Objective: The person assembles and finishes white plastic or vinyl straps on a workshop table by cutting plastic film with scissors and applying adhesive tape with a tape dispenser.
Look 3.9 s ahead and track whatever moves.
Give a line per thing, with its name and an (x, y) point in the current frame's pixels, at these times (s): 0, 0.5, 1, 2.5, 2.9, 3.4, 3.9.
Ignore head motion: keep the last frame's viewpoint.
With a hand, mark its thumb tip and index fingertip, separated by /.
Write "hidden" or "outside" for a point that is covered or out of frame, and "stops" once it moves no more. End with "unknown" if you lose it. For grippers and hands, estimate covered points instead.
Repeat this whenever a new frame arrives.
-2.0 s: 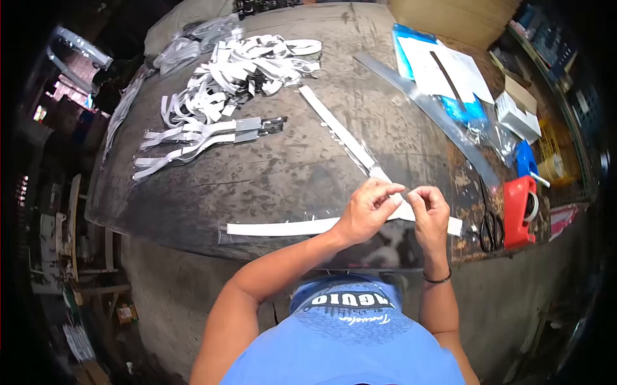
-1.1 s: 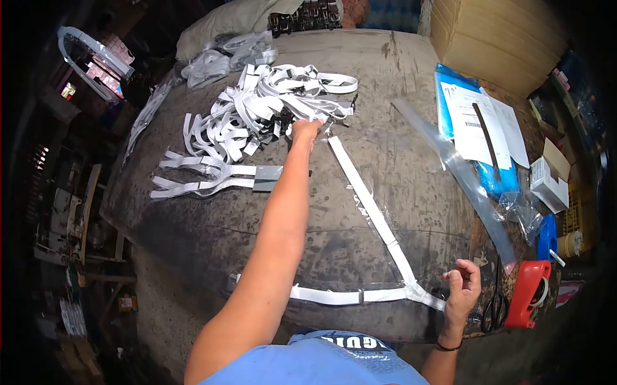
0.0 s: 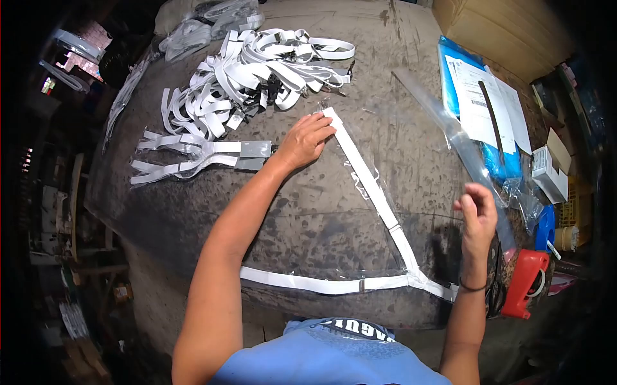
white Y-shaped suspender in clear wrap: (413, 274) (413, 274) (413, 274) (413, 274) (413, 274) (421, 278) (418, 291)
small piece of clear tape: (458, 203) (384, 131) (348, 138) hidden hidden hidden hidden
left hand: (321, 139)/(334, 129) (324, 143)/(339, 135) (321, 147)/(339, 139) (322, 145)/(335, 135) (378, 137)/(381, 106) (363, 166)/(377, 147) (332, 181)/(339, 174)
right hand: (465, 196)/(468, 186) (385, 131)/(387, 136) (348, 138)/(356, 141) (387, 145)/(401, 147) (473, 272)/(482, 257) (465, 295)/(473, 283) (466, 299)/(471, 293)

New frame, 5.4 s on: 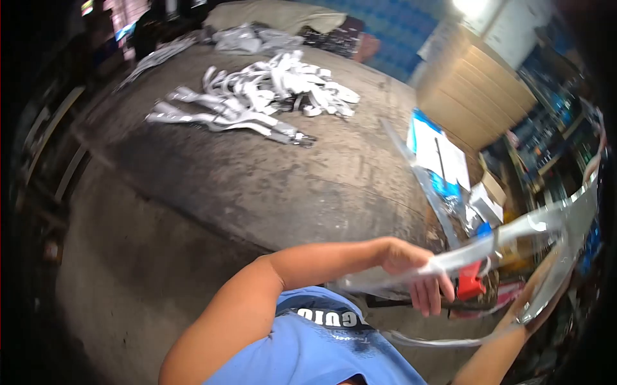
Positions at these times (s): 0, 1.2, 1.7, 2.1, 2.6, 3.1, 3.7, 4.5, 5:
white Y-shaped suspender in clear wrap: (545, 226) (505, 195) (443, 182) (400, 175) (359, 169) (231, 117) stops
left hand: (427, 260)/(452, 295) (409, 263)/(426, 247) unknown

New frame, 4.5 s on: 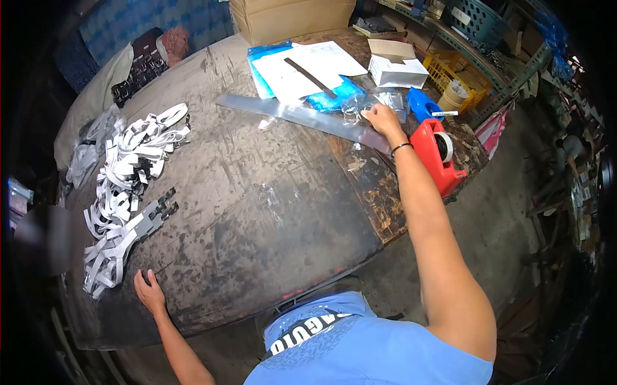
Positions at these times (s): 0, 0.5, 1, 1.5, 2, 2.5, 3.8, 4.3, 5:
long clear plastic sleeve: (323, 121) (318, 111) (267, 195) (259, 234) (235, 258) (238, 264) (270, 239) (268, 239) (263, 240)
long clear plastic sleeve: (388, 104) (388, 104) (388, 104) (388, 104) (388, 104) (388, 104) (390, 106) (390, 96) (391, 18)
left hand: (149, 271)/(138, 271) (147, 271)/(138, 270) (214, 215)/(242, 203) (156, 214)/(158, 209) (150, 282)/(153, 282) (153, 298)/(153, 295) (267, 251)/(261, 234) stops
right hand: (360, 114)/(371, 116) (349, 94)/(352, 96) (280, 201)/(275, 195) (329, 221)/(325, 222) (316, 219)/(313, 217) (315, 215)/(315, 216) (368, 113)/(371, 106) (397, 81)/(397, 85) outside

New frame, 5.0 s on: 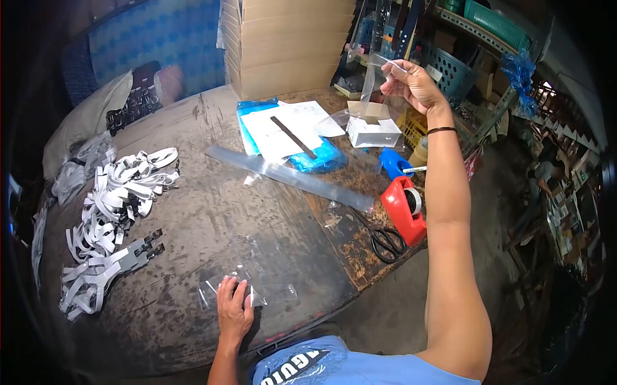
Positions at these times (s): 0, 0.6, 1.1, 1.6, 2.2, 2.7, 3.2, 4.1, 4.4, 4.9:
long clear plastic sleeve: (247, 287) (259, 295) (259, 295) (259, 295) (259, 295) (263, 295) (264, 282) (252, 277) (251, 283) (250, 283)
long clear plastic sleeve: (370, 87) (360, 88) (259, 92) (304, 131) (293, 177) (303, 176) stops
left hand: (248, 298)/(244, 283) (273, 317)/(253, 284) (265, 144)/(263, 112) (249, 169)/(252, 153) (224, 170)/(229, 155) (294, 293)/(290, 273) (288, 290)/(278, 292) (272, 292)/(266, 295) (274, 285)/(269, 288) (276, 277)/(273, 284)
right hand: (394, 67)/(384, 68) (372, 48)/(361, 51) (304, 77)/(288, 80) (372, 112)/(362, 103) (360, 190)/(352, 173) (321, 283)/(328, 278) (319, 257)/(318, 251) (283, 252)/(285, 251) (275, 261)/(280, 261) (292, 250)/(292, 249)

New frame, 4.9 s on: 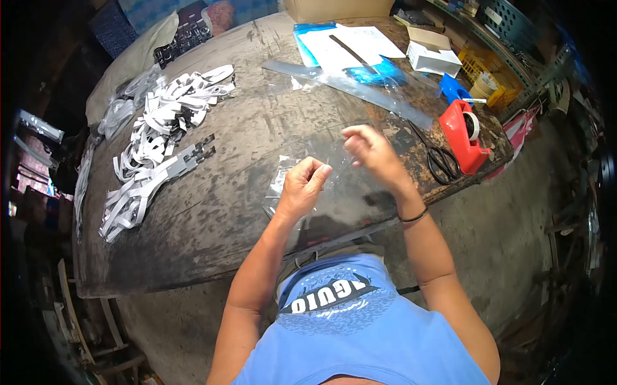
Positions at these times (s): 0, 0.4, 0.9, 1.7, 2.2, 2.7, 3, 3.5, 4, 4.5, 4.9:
long clear plastic sleeve: (301, 175) (323, 174) (316, 172) (320, 173) (323, 172) (315, 173) (317, 175) (317, 175) (316, 173) (325, 172) (327, 170)
black scissors: (437, 159) (437, 159) (435, 156) (423, 168) (409, 170) (409, 170) (409, 170) (409, 170) (399, 169) (442, 154) (434, 149)
left hand: (329, 167)/(325, 175) (341, 173)/(339, 179) (361, 152)/(360, 157) (372, 161)/(372, 160) (370, 171)/(369, 168) (362, 170)/(359, 168) (366, 172)/(363, 170) (366, 173)/(363, 172) (369, 157)/(367, 162) (385, 157)/(383, 159) (396, 157)/(393, 157)
right hand: (348, 136)/(348, 138) (367, 151)/(366, 148) (447, 166)/(448, 154) (411, 170)/(415, 144) (387, 164)/(392, 160) (409, 164)/(408, 151) (385, 179)/(386, 171) (383, 169)/(383, 165) (404, 177)/(401, 161) (425, 163)/(427, 144) (402, 162)/(414, 131)

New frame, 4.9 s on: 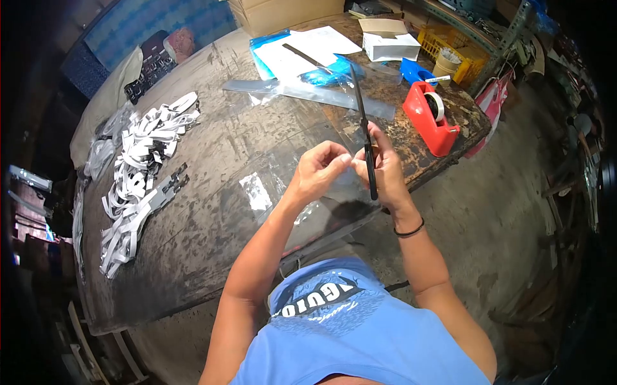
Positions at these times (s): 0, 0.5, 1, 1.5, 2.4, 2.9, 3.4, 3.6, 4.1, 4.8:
long clear plastic sleeve: (280, 183) (283, 182) (287, 183) (285, 183) (287, 181) (289, 181) (289, 181) (288, 181) (287, 190) (295, 182)
black scissors: (367, 142) (383, 148) (381, 193) (380, 193) (380, 193) (381, 190) (382, 189) (382, 188) (382, 163) (342, 169)
left hand: (346, 157)/(345, 156) (344, 151)/(345, 157) (352, 147)/(351, 153) (354, 147)/(353, 154) (355, 147)/(355, 153) (357, 148)/(356, 155) (359, 152)/(358, 159) (360, 152)/(358, 159) (363, 158)/(363, 164) (241, 233)/(235, 232)
right hand: (354, 161)/(364, 125) (372, 156)/(376, 135) (371, 207)/(373, 184) (370, 208)/(374, 183) (372, 208)/(374, 184) (373, 203)/(372, 192) (375, 202)/(374, 186) (374, 197)/(375, 187) (393, 160)/(395, 142) (402, 100)/(402, 105)

